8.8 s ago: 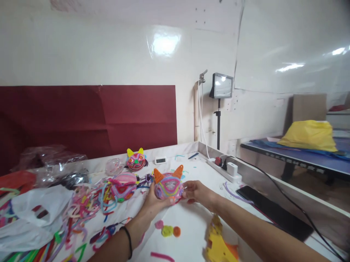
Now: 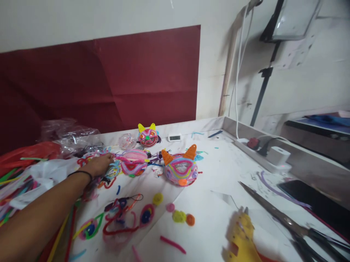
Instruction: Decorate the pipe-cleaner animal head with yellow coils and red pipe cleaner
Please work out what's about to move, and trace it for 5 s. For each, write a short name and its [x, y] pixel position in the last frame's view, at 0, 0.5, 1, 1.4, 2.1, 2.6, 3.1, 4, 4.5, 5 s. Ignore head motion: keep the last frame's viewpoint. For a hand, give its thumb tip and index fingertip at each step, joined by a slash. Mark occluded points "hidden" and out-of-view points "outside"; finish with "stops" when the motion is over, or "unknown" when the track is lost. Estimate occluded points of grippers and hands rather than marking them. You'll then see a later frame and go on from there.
yellow pipe-cleaner coil: hidden hidden [115, 167] [112, 178] [134, 196] [156, 205] [162, 214] [171, 211] [173, 210] [153, 200]
light blue pipe cleaner: [112, 170] [110, 162] [113, 169] [106, 187] [117, 206] [116, 203] [115, 200] stops

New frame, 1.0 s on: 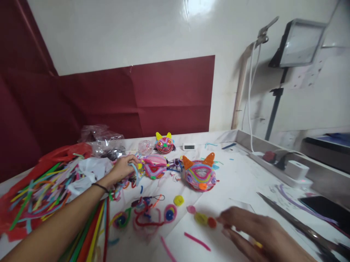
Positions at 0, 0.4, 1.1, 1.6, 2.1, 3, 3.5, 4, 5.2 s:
yellow pipe-cleaner coil: [140, 167] [141, 175] [162, 191] [186, 197] [193, 203] [199, 203] [200, 204] [178, 196] [183, 202]
yellow pipe-cleaner coil: [201, 218] [201, 218] [201, 218] [201, 218] [201, 218] [201, 218] [201, 218] [201, 218] [208, 211]
light blue pipe cleaner: [135, 170] [131, 184] [144, 200] [144, 197] [145, 193] stops
left hand: [140, 164]/[140, 162] [141, 173]/[139, 173] [153, 197]/[161, 184] [161, 187]/[166, 189] [196, 201]/[188, 210] [199, 200]/[195, 206] [202, 204]/[195, 210] [183, 192]/[179, 197] [181, 203]/[181, 203]
right hand: [218, 223]/[208, 227] [176, 202]/[173, 201] [161, 194]/[159, 199] [189, 196]/[181, 195] [196, 202]/[187, 198] [201, 202]/[199, 203] [203, 209]/[203, 211] [226, 207]/[221, 207] [219, 214]/[212, 213]

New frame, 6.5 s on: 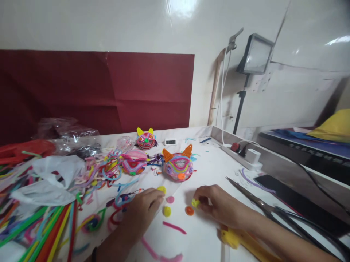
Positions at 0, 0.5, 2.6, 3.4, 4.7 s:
yellow pipe-cleaner coil: [161, 191] [162, 191] [198, 207] [186, 201] [184, 198]
yellow pipe-cleaner coil: [195, 203] [202, 207] hidden [191, 207] [188, 204]
left hand: [160, 196]/[166, 198] [158, 193]/[163, 195] [203, 217]/[204, 225] [184, 194]/[182, 201] [184, 192]/[181, 197]

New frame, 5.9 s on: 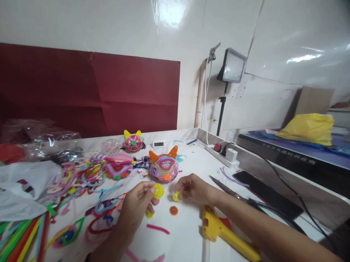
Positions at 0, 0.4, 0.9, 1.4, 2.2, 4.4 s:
yellow pipe-cleaner coil: [158, 191] [157, 189] [151, 191] [147, 193] stops
yellow pipe-cleaner coil: [177, 196] [177, 190] [177, 199] [170, 199] [169, 200] [191, 222]
left hand: [156, 188]/[154, 188] [155, 188]/[152, 188] [148, 189]/[148, 188] [164, 199]/[165, 199] [164, 201]/[162, 207] [182, 231]/[192, 221]
right hand: [174, 195]/[176, 195] [180, 193]/[178, 189] [175, 195]/[177, 198] [175, 204]/[170, 198] [182, 205]/[174, 205] unknown

